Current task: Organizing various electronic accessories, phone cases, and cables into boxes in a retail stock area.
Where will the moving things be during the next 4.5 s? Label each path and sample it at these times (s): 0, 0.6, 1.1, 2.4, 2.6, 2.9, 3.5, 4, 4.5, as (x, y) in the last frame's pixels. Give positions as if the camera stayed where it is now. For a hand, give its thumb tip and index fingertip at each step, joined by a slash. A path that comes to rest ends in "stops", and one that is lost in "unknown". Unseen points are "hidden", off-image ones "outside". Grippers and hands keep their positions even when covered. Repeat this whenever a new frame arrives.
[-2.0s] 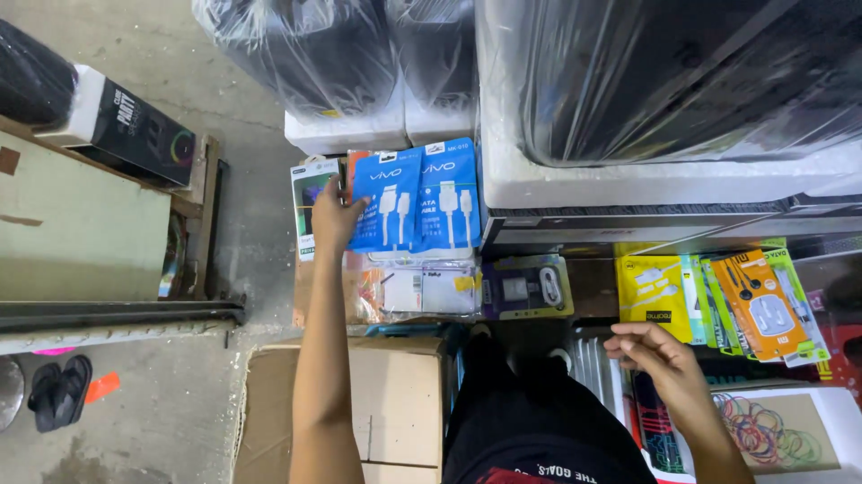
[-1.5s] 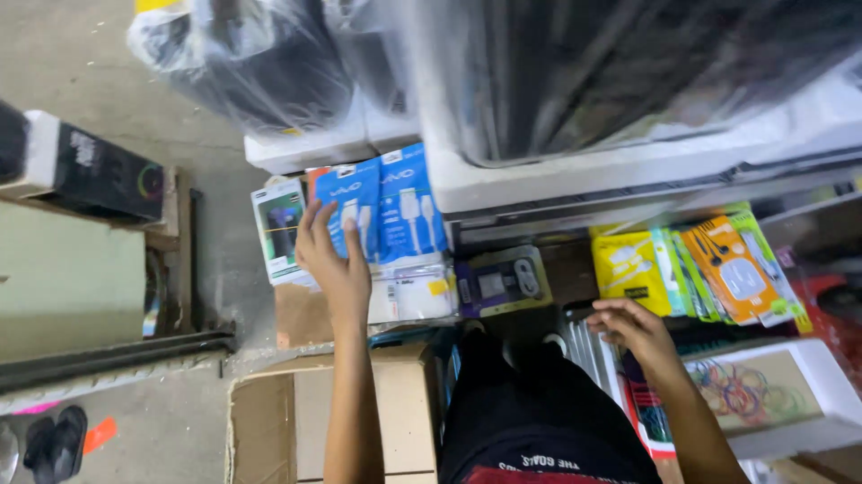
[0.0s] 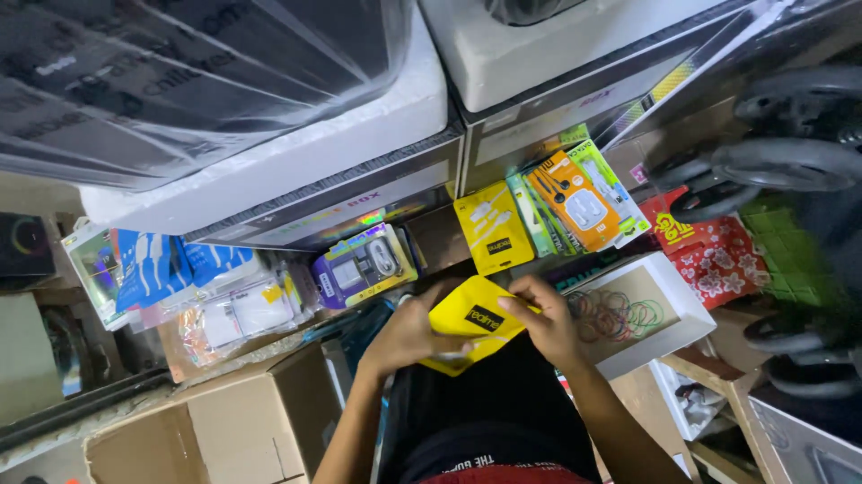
yellow realme cable packets: (471, 323) (426, 325) (421, 325) (503, 346) (503, 346) (501, 342) (502, 339) (521, 369) (512, 382)
left hand: (466, 343)/(455, 282) (428, 338)/(425, 325) (422, 339)/(416, 322) (499, 345)/(473, 274) (498, 342)/(487, 290) (498, 340)/(486, 289) (500, 334)/(490, 287) (517, 365)/(498, 303) (496, 335)/(479, 293)
right hand: (505, 300)/(510, 299) (524, 261)/(523, 263) (491, 238)/(498, 236) (607, 299)/(624, 285) (605, 313)/(614, 299) (618, 314)/(625, 310) (661, 315)/(662, 294) (574, 357)/(567, 281) (512, 345)/(510, 280)

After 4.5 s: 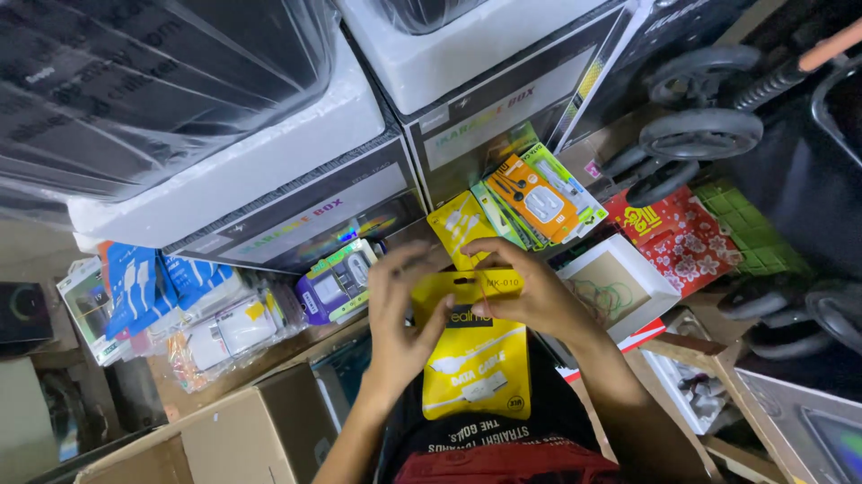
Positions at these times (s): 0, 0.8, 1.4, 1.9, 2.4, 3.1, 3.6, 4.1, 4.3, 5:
yellow realme cable packets: (474, 344) (481, 347) (480, 345) (470, 341) (407, 352) (341, 369) (170, 357) (107, 250) (149, 237) (165, 272)
red rubber band: hidden (438, 313) (473, 352) (476, 338) (394, 350) (320, 381) hidden hidden hidden hidden
left hand: (453, 302)/(429, 260) (419, 305)/(398, 318) (442, 376)/(423, 361) (452, 337)/(448, 312) (372, 346)/(367, 327) (295, 395)/(293, 363) (143, 383)/(132, 372) (77, 251)/(61, 244) (115, 234)/(90, 228) (71, 255)/(55, 246)
right hand: (474, 313)/(465, 253) (482, 310)/(469, 276) (483, 309)/(471, 275) (463, 307)/(455, 266) (416, 328)/(415, 285) (334, 338)/(330, 333) (267, 355)/(268, 340) (322, 316)/(321, 299) (346, 302)/(346, 286) (427, 265)/(424, 259)

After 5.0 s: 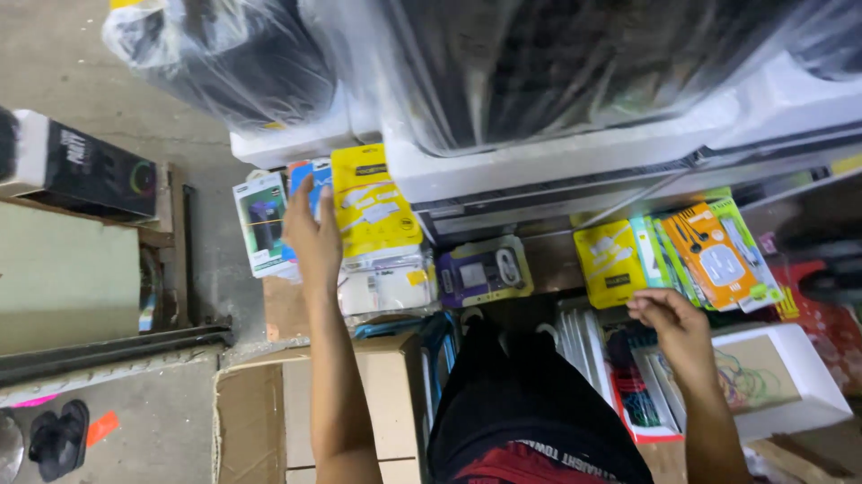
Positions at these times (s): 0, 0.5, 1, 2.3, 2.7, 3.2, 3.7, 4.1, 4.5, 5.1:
yellow realme cable packets: (610, 263) (610, 263) (610, 263) (559, 338) (534, 346) (553, 333) (627, 337) (643, 376) (570, 325) (570, 340)
left hand: (333, 193)/(313, 179) (447, 299)/(432, 286) (532, 332)/(521, 312) (638, 353)/(630, 342) (593, 362)/(585, 340) (631, 350)/(626, 327) (757, 358)/(749, 317) (786, 390)/(760, 319) (675, 322)/(672, 314) (669, 318)/(661, 310)
right hand: (644, 302)/(637, 294) (616, 306)/(613, 307) (621, 290)/(616, 292) (642, 296)/(632, 296) (631, 292)/(619, 296) (643, 291)/(649, 284) (761, 335)/(753, 320) (811, 359)/(796, 346) (845, 329)/(831, 319) (756, 348)/(763, 342)

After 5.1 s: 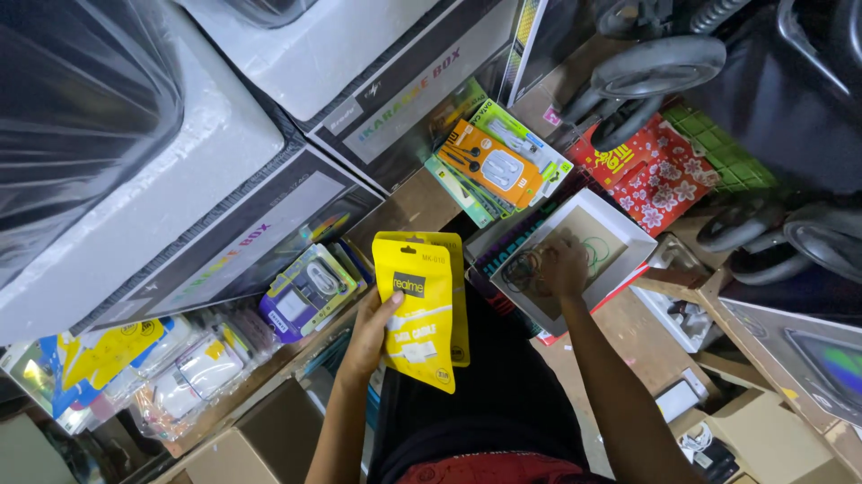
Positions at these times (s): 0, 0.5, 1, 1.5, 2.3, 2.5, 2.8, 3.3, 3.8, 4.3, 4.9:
yellow realme cable packets: (419, 309) (432, 310) (435, 317) (413, 318) (462, 308) (458, 267) (395, 308) (307, 331) (89, 427) outside (87, 325)
green rubber band: hidden (587, 267) hidden hidden (367, 328) (427, 332) (382, 343) (291, 365) hidden hidden hidden
left hand: (398, 295)/(407, 282) (413, 292)/(424, 284) (414, 306)/(413, 290) (397, 327)/(357, 301) (329, 347)/(320, 335) (376, 383)/(359, 376) (343, 362)/(298, 328) (288, 391)/(261, 353) (89, 470)/(64, 462) outside (73, 357)/(61, 344)
right hand: (545, 251)/(547, 244) (607, 246)/(602, 246) (531, 294)/(516, 264) (425, 313)/(454, 230) (467, 295)/(461, 258) (472, 258)/(480, 224) (404, 288)/(403, 247) (322, 320)/(321, 294) (266, 351)/(257, 345) (291, 332)/(287, 326) (293, 339)/(289, 331)

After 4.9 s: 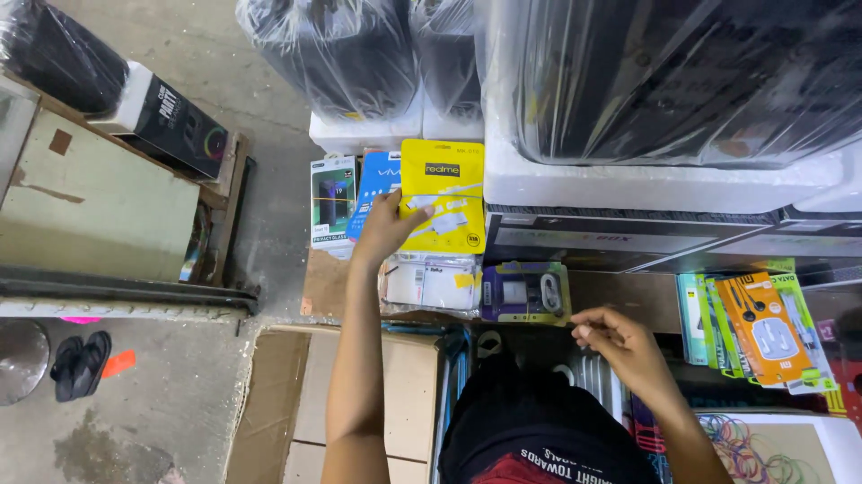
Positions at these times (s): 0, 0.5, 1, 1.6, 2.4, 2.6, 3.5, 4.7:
yellow realme cable packets: (442, 196) (443, 194) (451, 220) stops
orange earphone pack: (765, 328) (765, 328) (765, 328) (765, 328) (845, 326) (796, 328) outside outside
green and white data cable pack: (805, 329) (805, 329) (805, 329) (805, 329) (805, 329) (805, 329) (826, 325) (708, 420)
left hand: (431, 212)/(416, 194) (430, 198)/(409, 180) (424, 208)/(408, 191) (673, 324)/(669, 320) (750, 374)/(748, 361) (768, 389)/(766, 379) (726, 383)/(721, 374) (812, 435)/(789, 402)
right hand: (584, 330)/(575, 320) (587, 331)/(578, 321) (607, 336)/(599, 326) (759, 379)/(772, 375) (783, 360)/(848, 341) (733, 362)/(786, 345) (858, 350)/outside (850, 444)/(810, 414)

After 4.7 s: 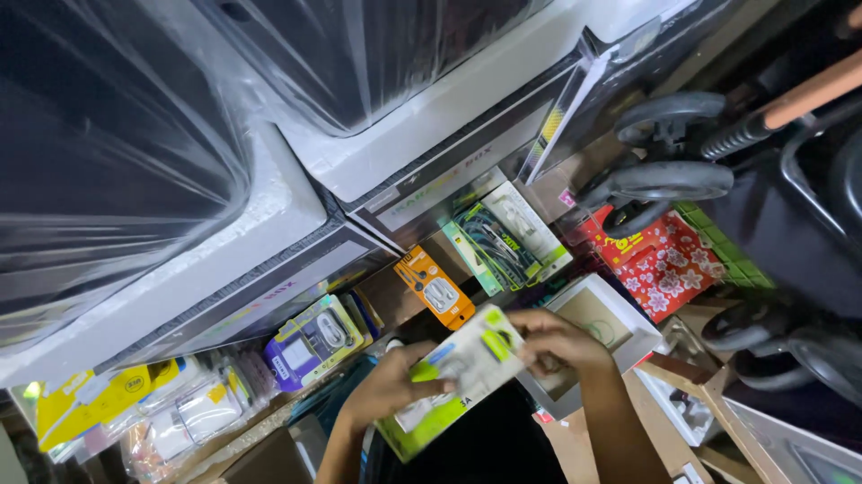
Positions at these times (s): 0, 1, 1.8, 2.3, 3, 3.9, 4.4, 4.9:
green and white data cable pack: (448, 382) (394, 387) (410, 333) hidden hidden hidden hidden hidden
white cable pack with green label: (525, 226) (541, 219) (539, 352) (460, 369) (437, 371) (447, 365) (448, 365) (326, 398)
left hand: (453, 384)/(446, 355) (388, 387)/(380, 381) (408, 344)/(401, 328) (430, 348)/(437, 333) (440, 381)/(436, 352) (449, 373)/(445, 338) (442, 377)/(437, 333) (320, 439)/(324, 375)
right hand: (522, 344)/(499, 332) (568, 235)/(569, 234) (569, 308)/(565, 296) (463, 306)/(456, 287) (562, 314)/(567, 307) (593, 332)/(592, 322) (560, 324)/(555, 300) (352, 421)/(320, 324)

